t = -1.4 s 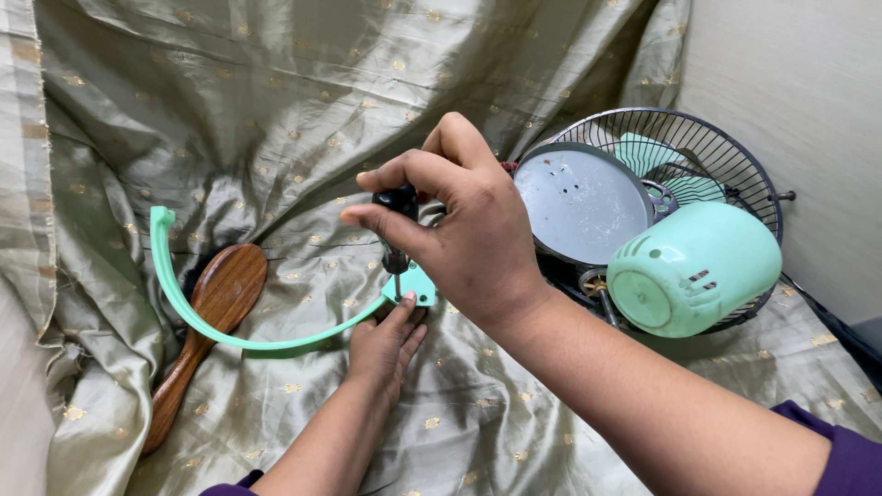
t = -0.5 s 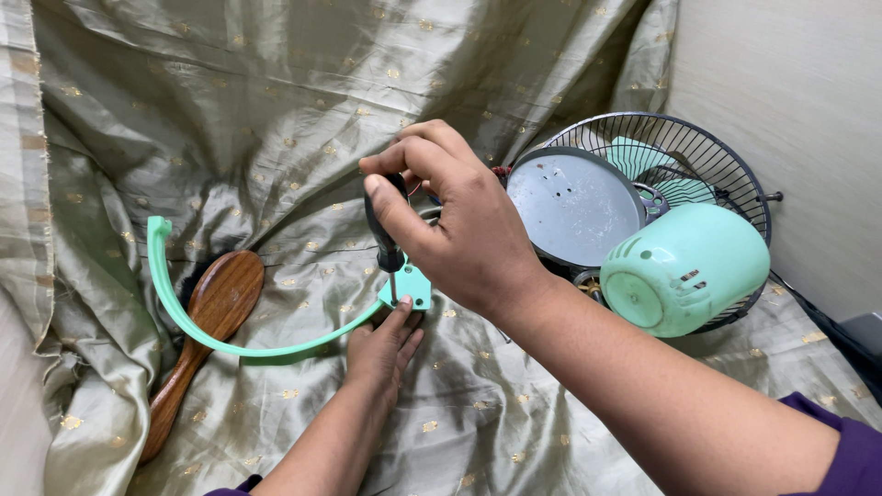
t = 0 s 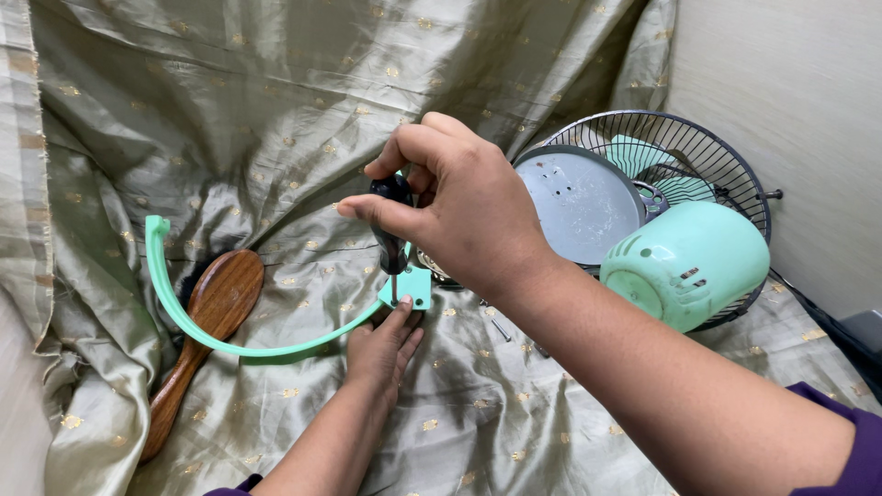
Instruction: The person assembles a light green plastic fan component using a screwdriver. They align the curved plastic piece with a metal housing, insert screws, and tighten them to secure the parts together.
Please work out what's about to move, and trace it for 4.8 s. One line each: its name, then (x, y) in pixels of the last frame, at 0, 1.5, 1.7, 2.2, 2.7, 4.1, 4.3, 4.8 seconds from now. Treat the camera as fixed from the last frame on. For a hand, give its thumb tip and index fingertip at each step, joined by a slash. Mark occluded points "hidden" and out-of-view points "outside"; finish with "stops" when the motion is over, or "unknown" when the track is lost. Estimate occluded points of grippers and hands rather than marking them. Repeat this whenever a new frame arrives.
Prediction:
black-handled screwdriver: (393, 242) (365, 236) (388, 265) (384, 247) (375, 242) (357, 220) (371, 219) (421, 236)
right hand: (352, 212)/(395, 185) (334, 247)/(332, 224) (340, 219)/(323, 189) (351, 217)/(354, 188) (353, 208)/(336, 172) (347, 215)/(338, 181) (341, 225)/(361, 186) (407, 219)/(424, 187)

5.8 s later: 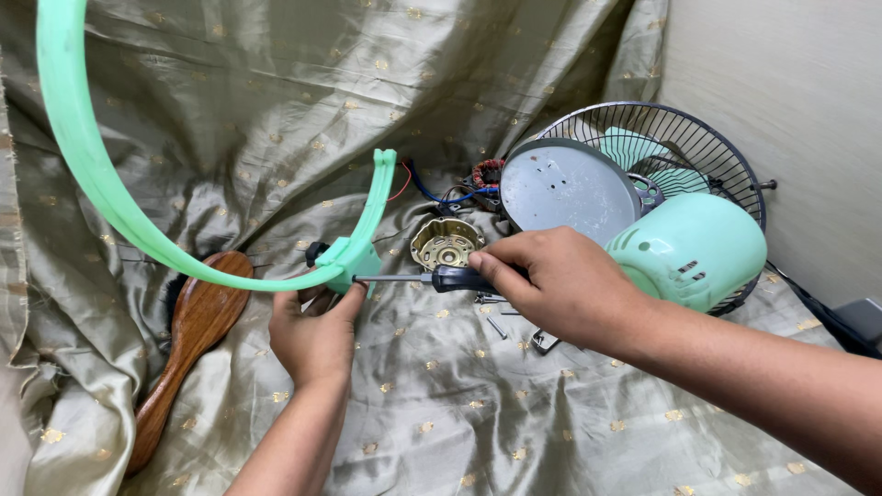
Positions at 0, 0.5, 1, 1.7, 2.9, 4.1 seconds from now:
light green curved plastic fan bracket: (342, 266) (349, 274) (352, 271) (358, 271) (363, 261) (373, 249)
black-handled screwdriver: (452, 278) (460, 280) (459, 280) (468, 287) (479, 280) (486, 266)
left hand: (358, 278)/(320, 271) (367, 288)/(334, 286) (370, 286)/(338, 288) (376, 286)/(341, 282) (381, 277)/(349, 271) (393, 265)/(360, 257)
right hand: (477, 268)/(481, 267) (481, 299)/(497, 270) (489, 304)/(486, 272) (483, 304)/(495, 272) (488, 305)/(491, 257) (491, 280)/(511, 268)

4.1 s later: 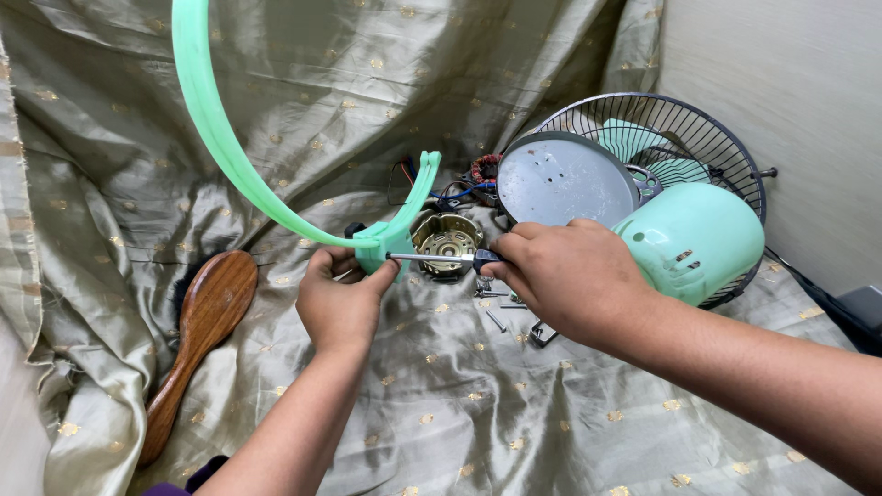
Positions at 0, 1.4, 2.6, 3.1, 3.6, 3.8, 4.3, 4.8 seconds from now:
light green curved plastic fan bracket: (372, 245) (377, 240) (376, 238) (374, 226) (370, 221) (371, 219) (373, 223) (376, 226)
black-handled screwdriver: (482, 259) (487, 256) (487, 255) (486, 245) (482, 235) (481, 233) (484, 244) (488, 243)
left hand: (392, 261)/(360, 254) (395, 255)/(362, 249) (397, 251)/(362, 247) (395, 243)/(358, 239) (392, 234)/(356, 232) (390, 232)/(355, 229) (391, 238)/(356, 232) (395, 239)/(359, 235)
right hand: (487, 273)/(507, 260) (493, 275)/(505, 240) (492, 274)/(505, 235) (472, 275)/(498, 231) (480, 253)/(508, 235) (480, 252)/(510, 237) (483, 265)/(506, 236) (484, 275)/(493, 223)

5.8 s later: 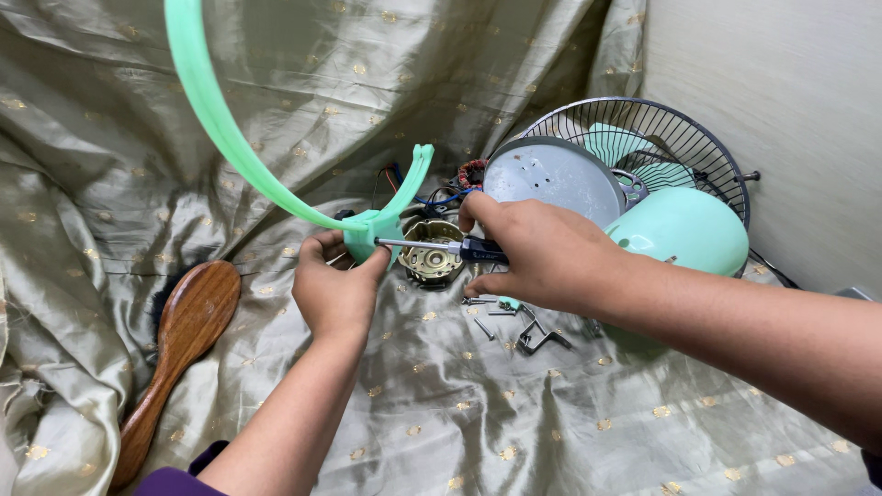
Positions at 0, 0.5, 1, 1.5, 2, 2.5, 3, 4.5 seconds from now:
black-handled screwdriver: (473, 249) (476, 265) (477, 243) (497, 270) (480, 257) (480, 261) (468, 242) (464, 306)
left hand: (383, 243)/(343, 240) (384, 251)/(347, 241) (391, 243)/(351, 239) (390, 247)/(354, 235) (382, 239)/(341, 232) (378, 239)/(339, 230) (378, 234)/(339, 228) (349, 240)/(322, 234)
right hand: (469, 290)/(473, 228) (459, 281)/(481, 267) (471, 253)/(491, 240) (465, 247)/(477, 287) (480, 279)/(489, 243) (450, 258)/(470, 273) (448, 266)/(461, 218) (475, 332)/(463, 286)

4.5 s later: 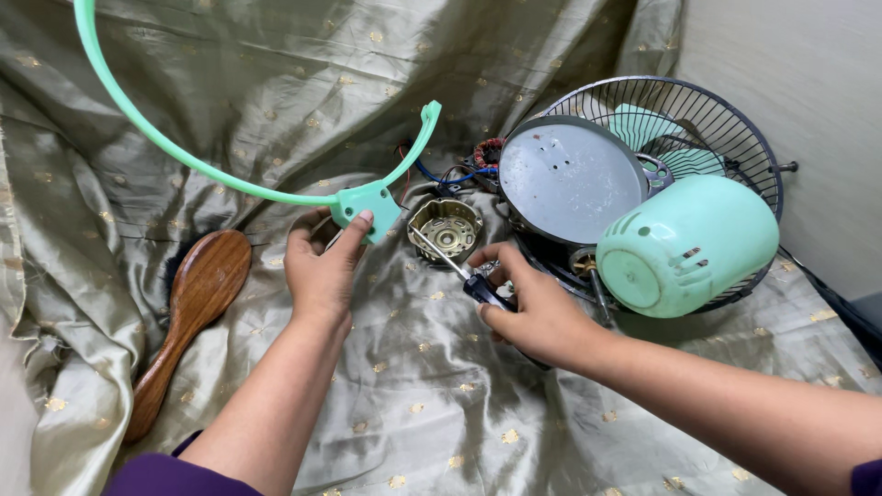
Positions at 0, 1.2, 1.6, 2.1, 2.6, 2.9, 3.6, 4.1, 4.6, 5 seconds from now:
light green curved plastic fan bracket: (358, 205) (346, 239) (352, 241) (380, 247) (378, 244) (375, 245) (376, 244) (384, 233) (393, 231) (404, 230)
black-handled screwdriver: (477, 285) (463, 324) stops
left hand: (362, 214)/(335, 207) (355, 249)/(350, 250) (362, 256)/(357, 259) (384, 265)/(360, 254) (382, 261)/(358, 253) (379, 265)/(355, 253) (373, 266)/(364, 255) (382, 252)/(392, 251) (397, 253)/(373, 239) (410, 255)/(384, 239)
right hand: (487, 312)/(476, 264) (512, 258)/(499, 253) (510, 259)/(503, 259) (414, 266)/(415, 254) (404, 273)/(409, 264) (385, 273)/(398, 267) (388, 266)/(396, 262) (407, 241)/(415, 217) (418, 246)/(430, 223) (427, 243)/(414, 243)

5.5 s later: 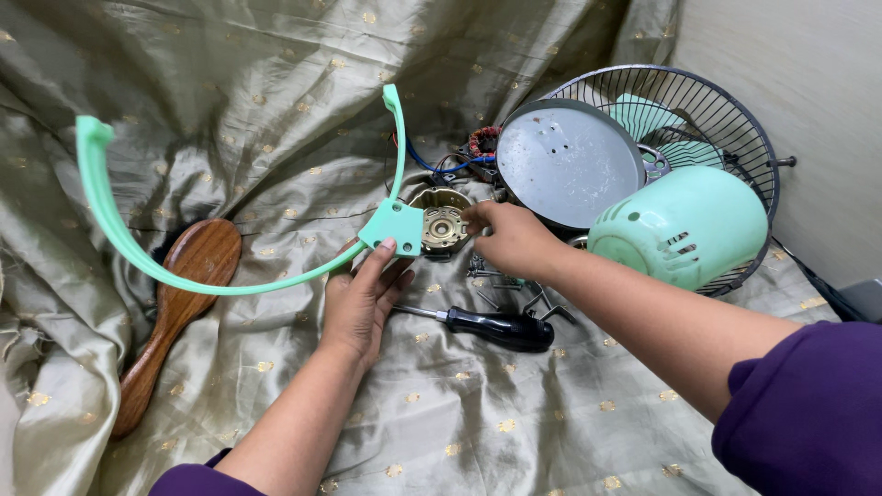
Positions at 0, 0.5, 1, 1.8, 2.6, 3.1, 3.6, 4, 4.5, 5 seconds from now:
light green curved plastic fan bracket: (384, 227) (396, 225) (395, 224) (398, 205) (393, 203) (402, 216) (358, 230) (365, 239) (366, 239) (377, 242)
black-handled screwdriver: (471, 322) (471, 322) (471, 322) (471, 322) (471, 322) (471, 322) (481, 322) (534, 193) (487, 196) (484, 203)
small metal screw: (408, 247) (416, 234) (415, 230) hidden hidden hidden (381, 246) (383, 248) (386, 250) (397, 258)
left hand: (387, 246)/(385, 237) (405, 257)/(397, 241) (398, 235)/(393, 243) (409, 228)/(421, 221) (407, 228)/(413, 216) (414, 236)/(423, 239) (373, 251)/(367, 240) (380, 255)/(375, 255) (374, 254)/(377, 258) (385, 261)/(381, 260)
right hand: (477, 240)/(461, 211) (496, 266)/(478, 262) (496, 264)/(486, 263) (445, 231)/(442, 230) (453, 218)/(440, 218) (451, 250)/(443, 226) (509, 337)/(492, 299) (505, 183)/(515, 165) (442, 159)/(475, 114) (433, 173)/(469, 122)

